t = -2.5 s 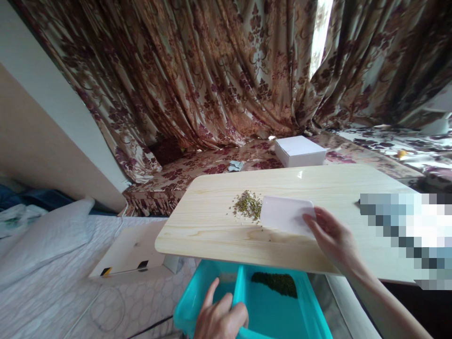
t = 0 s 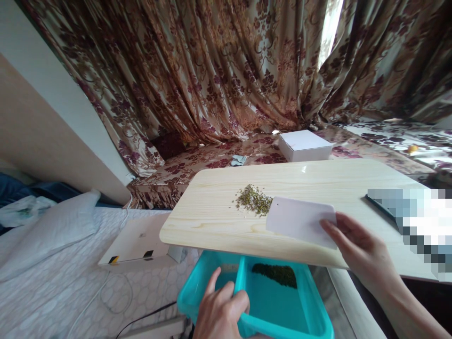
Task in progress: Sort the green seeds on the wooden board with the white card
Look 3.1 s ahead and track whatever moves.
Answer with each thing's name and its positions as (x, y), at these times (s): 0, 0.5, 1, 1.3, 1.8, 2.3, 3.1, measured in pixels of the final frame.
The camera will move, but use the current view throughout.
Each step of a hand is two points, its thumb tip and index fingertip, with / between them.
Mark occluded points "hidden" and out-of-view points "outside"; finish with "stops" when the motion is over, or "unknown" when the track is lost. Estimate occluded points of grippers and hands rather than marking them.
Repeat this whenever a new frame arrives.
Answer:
white plastic card: (302, 221) (298, 206) (292, 206) (296, 207) (292, 209) (290, 207) (290, 216)
left hand: (263, 337)/(243, 315) (257, 322)/(242, 317) (258, 322)/(242, 317) (258, 328)/(241, 317) (260, 336)/(241, 318) outside/(242, 317) outside/(242, 316)
right hand: (320, 221)/(319, 218) (312, 207)/(311, 205) (308, 206)/(305, 204) (312, 207)/(312, 205) (308, 209)/(307, 207) (305, 207)/(305, 206) (307, 213)/(306, 212)

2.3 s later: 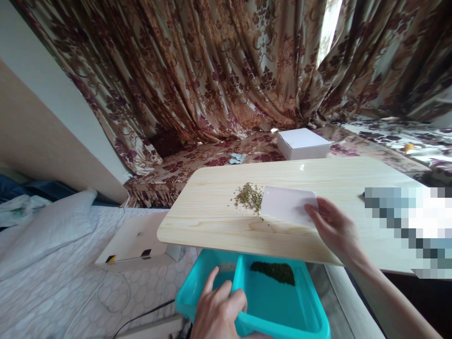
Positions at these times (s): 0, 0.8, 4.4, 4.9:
white plastic card: (289, 205) (289, 214) (301, 215) (294, 212)
right hand: (304, 205)/(304, 204) (305, 211)/(305, 210) (320, 219)/(318, 212) (312, 213)/(310, 205)

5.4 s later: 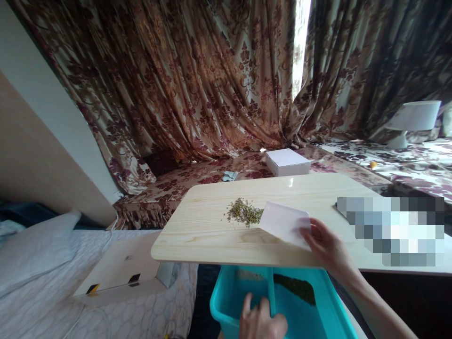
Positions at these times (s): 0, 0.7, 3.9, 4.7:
white plastic card: (285, 225) (273, 243) (279, 220) (277, 224)
teal two-compartment bin: hidden (283, 300) (239, 306) (237, 308)
right hand: (298, 227)/(299, 222) (287, 246)/(287, 239) (292, 221)/(292, 218) (290, 223)/(289, 219)

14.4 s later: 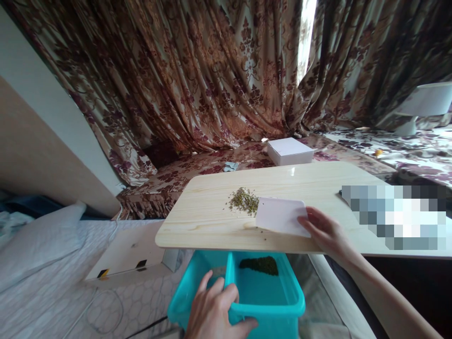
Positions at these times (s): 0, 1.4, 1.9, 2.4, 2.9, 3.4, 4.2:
white plastic card: (282, 217) (290, 205) (291, 204) (287, 207) (288, 208) (292, 208) (288, 209)
teal two-compartment bin: (238, 290) hidden (261, 289) (258, 289) (256, 289) (255, 289) (252, 290)
right hand: (296, 215)/(297, 214) (304, 206)/(305, 203) (304, 205)/(305, 203) (301, 205)/(301, 203) (301, 207)/(303, 204) (306, 210)/(307, 207) (302, 208)/(302, 206)

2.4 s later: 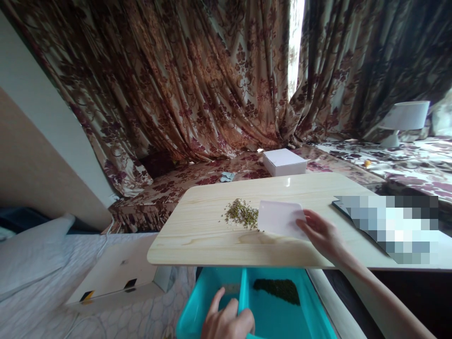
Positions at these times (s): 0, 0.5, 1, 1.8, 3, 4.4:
white plastic card: (282, 219) (282, 220) (286, 220) (283, 221) (280, 232) (275, 220)
teal two-compartment bin: (254, 309) (253, 309) (251, 309) (248, 310) (239, 312) (244, 306)
left hand: (242, 325)/(244, 332) (239, 325)/(243, 331) (250, 332)/(241, 333) outside/(241, 331) outside/(233, 335) (232, 323)/(235, 328)
right hand: (294, 217)/(295, 215) (295, 220)/(297, 216) (300, 222)/(301, 218) (296, 220)/(296, 217) (296, 231)/(295, 227) (288, 220)/(289, 217)

